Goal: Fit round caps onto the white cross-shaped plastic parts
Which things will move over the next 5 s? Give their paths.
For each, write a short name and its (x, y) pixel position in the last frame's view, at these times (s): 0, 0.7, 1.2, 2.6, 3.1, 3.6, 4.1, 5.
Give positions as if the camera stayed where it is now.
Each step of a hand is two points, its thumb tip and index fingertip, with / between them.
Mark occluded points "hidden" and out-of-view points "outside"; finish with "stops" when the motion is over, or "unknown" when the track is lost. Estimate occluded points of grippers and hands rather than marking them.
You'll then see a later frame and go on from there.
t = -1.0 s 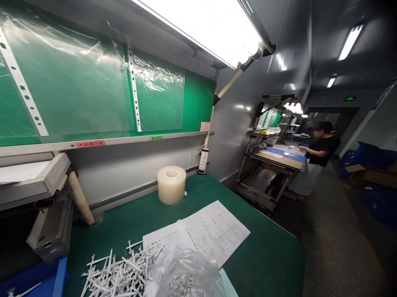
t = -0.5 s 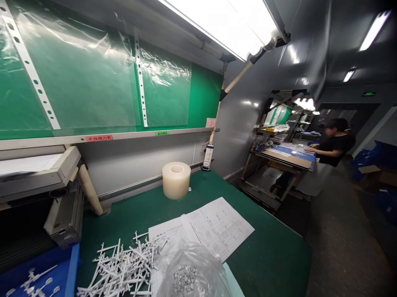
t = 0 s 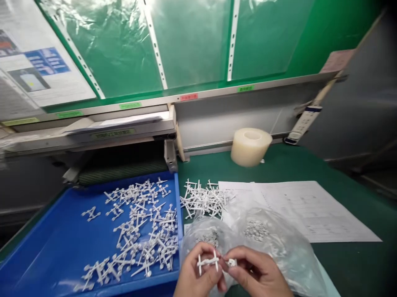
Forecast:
white cross-shaped plastic part: (208, 262) (203, 273) (205, 273) (192, 280) (194, 282) (196, 263) (202, 190) hidden
left hand: (222, 264)/(219, 260) (221, 276)/(214, 262) (221, 274)/(214, 264) (205, 291)/(211, 281) (206, 294)/(211, 285) (210, 266)/(197, 256) (199, 200)/(201, 186) (152, 237)/(158, 231)
right hand: (223, 266)/(220, 266) (225, 276)/(210, 271) (225, 272)/(212, 275) unknown

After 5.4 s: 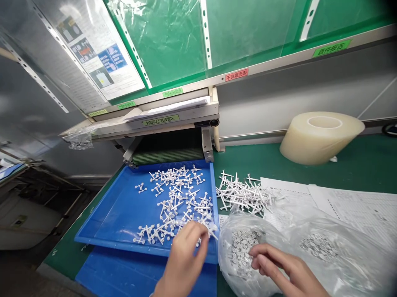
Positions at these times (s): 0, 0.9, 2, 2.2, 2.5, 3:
white cross-shaped plastic part: (202, 226) (265, 284) (260, 278) (255, 278) stops
small round white cap: hidden (283, 279) (281, 271) (287, 266) (289, 275) (287, 282)
left hand: (203, 233)/(210, 236) (272, 292)/(276, 288) (261, 279)/(264, 286) (258, 277)/(262, 282) (258, 275)/(262, 281) (257, 278)/(262, 278)
right hand: (257, 254)/(251, 263) (273, 258)/(260, 267) (275, 270)/(278, 279) (286, 256)/(288, 276) (286, 264)/(286, 284) (282, 264)/(286, 291)

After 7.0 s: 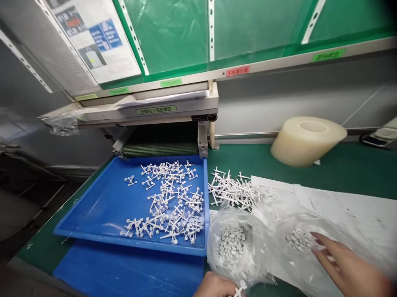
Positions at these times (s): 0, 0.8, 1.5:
white cross-shaped plastic part: (239, 290) (236, 296) (225, 252)
left hand: outside outside (240, 260)/(230, 258)
right hand: (311, 250)/(307, 240) (232, 238)/(226, 241) (240, 264)/(237, 273)

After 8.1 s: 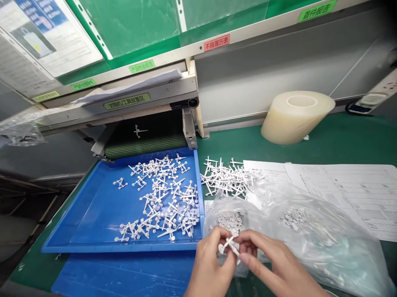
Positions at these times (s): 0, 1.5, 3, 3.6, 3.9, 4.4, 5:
white cross-shaped plastic part: (230, 244) (238, 254) (237, 258) (231, 242) (231, 245) (225, 201) hidden
small round white cap: hidden (250, 279) (244, 282) (244, 254) (243, 252) (248, 246) hidden
left hand: (230, 251)/(236, 246) (238, 250)/(244, 255) (236, 256)/(243, 258) (230, 244)/(233, 247) (227, 242)/(234, 242) (215, 202)/(225, 200) (180, 191)/(184, 189)
right hand: (240, 251)/(237, 251) (254, 233)/(249, 248) (246, 250)/(252, 266) (240, 255)/(245, 269) (239, 251)/(247, 266) (242, 247)/(248, 258) (224, 232)/(225, 241)

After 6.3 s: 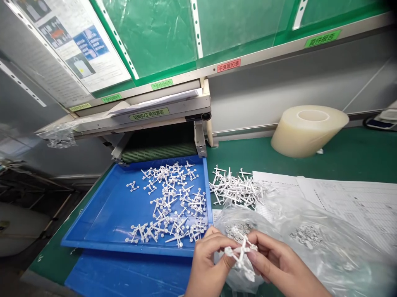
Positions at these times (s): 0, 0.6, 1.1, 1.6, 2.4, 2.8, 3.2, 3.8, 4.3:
white cross-shaped plastic part: (242, 251) (242, 260) (247, 268) (248, 270) (242, 261) (237, 250) (237, 248) (227, 247) (243, 257)
left hand: (240, 251)/(246, 253) (244, 259)/(245, 259) (256, 269)/(258, 271) (256, 274)/(262, 269) (247, 266)/(252, 271) (238, 252)/(245, 254) (238, 251)/(246, 249) (227, 246)/(232, 251) (244, 259)/(251, 264)
right hand: (245, 245)/(245, 257) (259, 243)/(255, 261) (258, 243)/(259, 262) (255, 244)/(260, 265) (251, 252)/(254, 263) (247, 257)/(246, 273) (244, 257)/(250, 277) (296, 234)/(294, 251) (287, 241)/(280, 243)

